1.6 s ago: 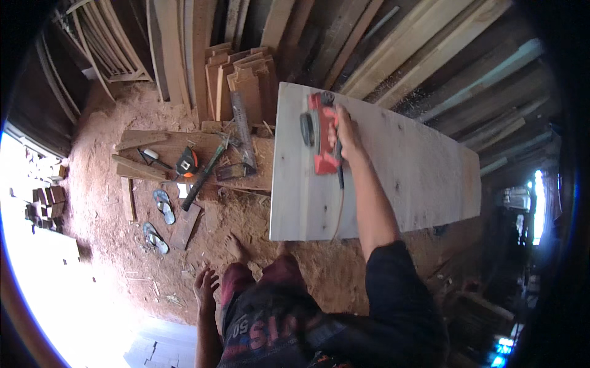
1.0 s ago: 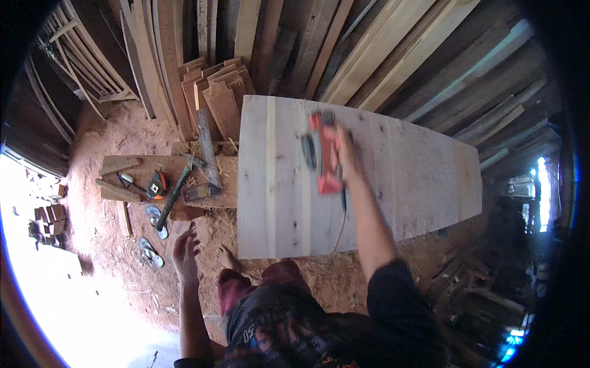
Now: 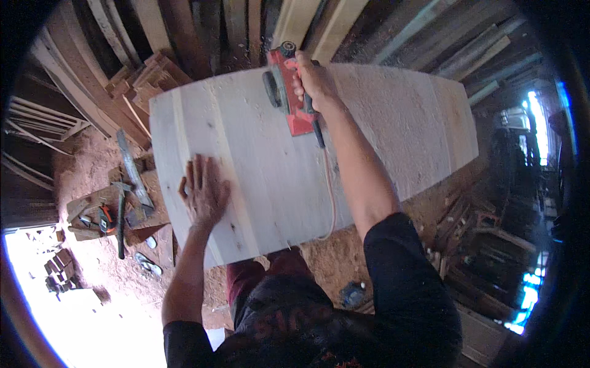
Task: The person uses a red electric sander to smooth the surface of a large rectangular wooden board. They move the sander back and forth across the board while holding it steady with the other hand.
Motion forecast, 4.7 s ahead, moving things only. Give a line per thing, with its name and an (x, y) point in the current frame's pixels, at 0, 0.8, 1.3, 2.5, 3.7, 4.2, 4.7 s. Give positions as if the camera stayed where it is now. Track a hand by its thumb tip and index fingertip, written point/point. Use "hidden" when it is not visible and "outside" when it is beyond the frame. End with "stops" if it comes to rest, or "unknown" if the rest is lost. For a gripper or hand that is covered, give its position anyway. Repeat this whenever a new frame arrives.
red electric hand planer: (291, 88) (315, 94) (355, 226) (355, 108) (380, 144) (382, 128) (402, 202)
left hand: (224, 183)/(206, 159) (220, 180)/(203, 157) (219, 182)/(202, 159) (278, 165)/(261, 142) (272, 161)/(256, 138) stops
right hand: (300, 55)/(296, 80) (327, 65)/(312, 84) (371, 230)/(363, 246) (370, 80)/(353, 99) (394, 129)/(389, 154) (396, 107)/(383, 128) (417, 199)/(408, 216)

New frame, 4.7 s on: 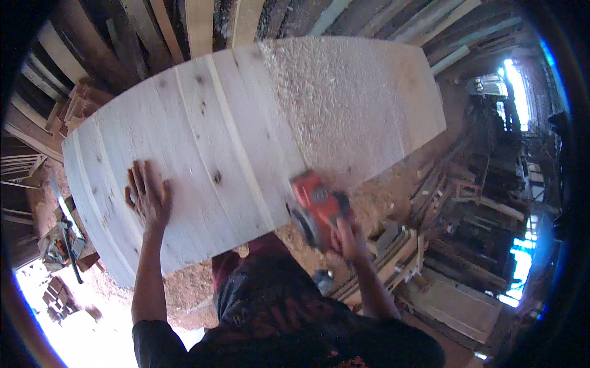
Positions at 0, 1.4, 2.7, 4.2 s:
red electric hand planer: (319, 211) (242, 82) (247, 218) (178, 157)
left hand: (165, 182)/(144, 162) (137, 200)/(114, 186) (145, 199)/(120, 184) (146, 199)/(121, 184)
right hand: (338, 205)/(330, 226) (251, 39)/(239, 60) (260, 207)/(253, 212) (176, 135)/(180, 158)

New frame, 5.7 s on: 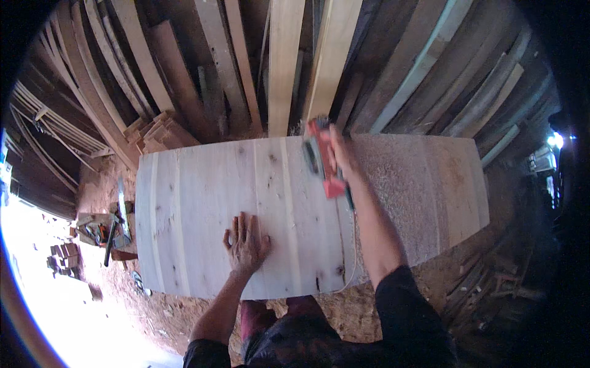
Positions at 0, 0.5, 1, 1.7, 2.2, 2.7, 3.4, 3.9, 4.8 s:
red electric hand planer: (325, 156) (356, 288) (339, 148) (380, 282) (365, 182) (368, 287) (358, 246) (347, 184) (333, 188)
left hand: (265, 237)/(251, 217) (266, 238)/(252, 217) (264, 238)/(251, 217) (317, 240)/(309, 215) (295, 239)/(282, 216) (294, 233)/(283, 209) (238, 287)/(247, 266) stops
right hand: (335, 130)/(322, 143) (369, 290)/(360, 299) (349, 123)/(345, 145) (395, 285)/(388, 289) (379, 169)/(362, 173) (383, 290)/(369, 293) (375, 234)/(357, 238) (360, 157)/(345, 169) (343, 160)/(337, 178)

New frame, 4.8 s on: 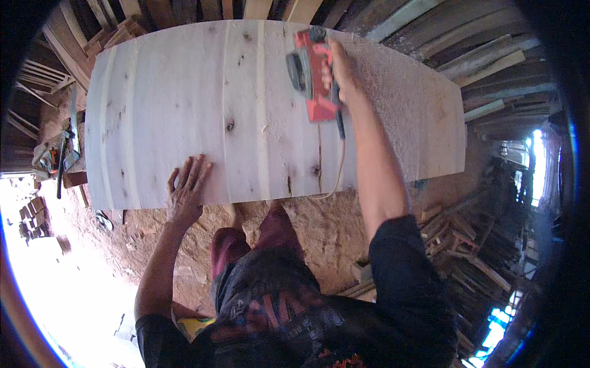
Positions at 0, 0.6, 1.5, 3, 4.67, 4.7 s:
red electric hand planer: (315, 74) (303, 117) (340, 54) (362, 176) (320, 97) (319, 117)
left hand: (193, 196)/(209, 163) (193, 197)/(210, 164) (191, 198)/(202, 168) (300, 135)/(285, 107) (245, 128)/(223, 103) (246, 128)/(223, 102)
right hand: (331, 44)/(321, 65) (322, 91)/(304, 108) (358, 28)/(341, 46) (379, 174)/(367, 191) (336, 66)/(323, 79) (336, 96)/(324, 106)

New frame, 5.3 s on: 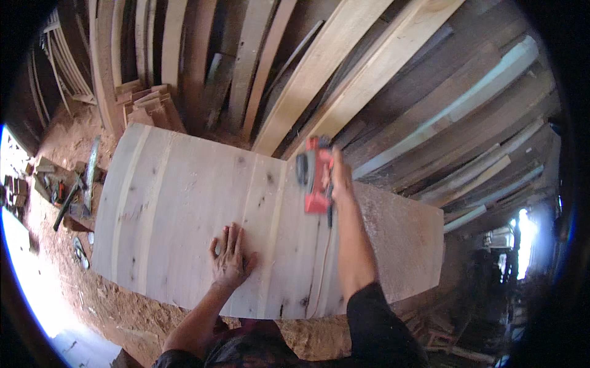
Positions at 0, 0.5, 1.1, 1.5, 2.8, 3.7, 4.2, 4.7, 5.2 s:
red electric hand planer: (318, 174) (286, 314) (296, 163) (275, 308) (310, 349) (367, 231) (359, 303) (370, 266) (378, 240)
left hand: (254, 255)/(238, 229) (227, 249)/(214, 224) (221, 247)/(209, 223) (220, 243)/(210, 221) (206, 228)/(200, 207) (275, 250)/(273, 228) stops
right hand: (336, 151)/(323, 167) (302, 316)/(289, 313) (314, 135)/(305, 154) (290, 308)/(275, 310) (323, 358)/(312, 360) (386, 214)/(370, 226) (371, 307)/(360, 316) (387, 259)/(372, 270) (396, 225)/(379, 230)

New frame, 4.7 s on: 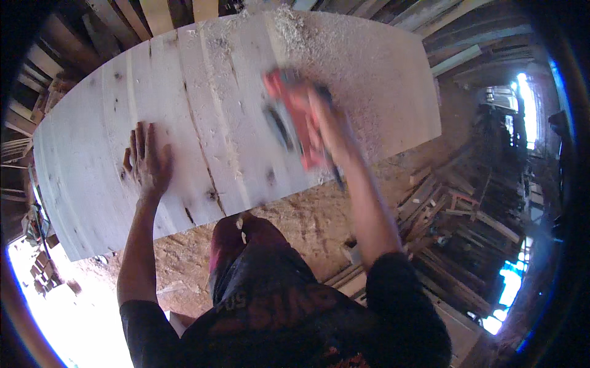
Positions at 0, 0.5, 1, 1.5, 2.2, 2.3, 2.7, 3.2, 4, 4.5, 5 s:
red electric hand planer: (296, 117) (293, 75) (339, 183) (308, 45) (329, 99) (320, 60) (339, 106) (353, 137) (348, 174) (334, 115) (306, 48)
right hand: (317, 98)/(306, 122) (310, 42)/(293, 60) (355, 185)/(345, 201) (324, 10)/(304, 29) (350, 81)/(331, 102) (333, 28)/(318, 51) (360, 95)/(339, 106) (372, 141)/(362, 158) (366, 177)/(356, 194) (351, 105)/(344, 126) (321, 18)/(314, 39)

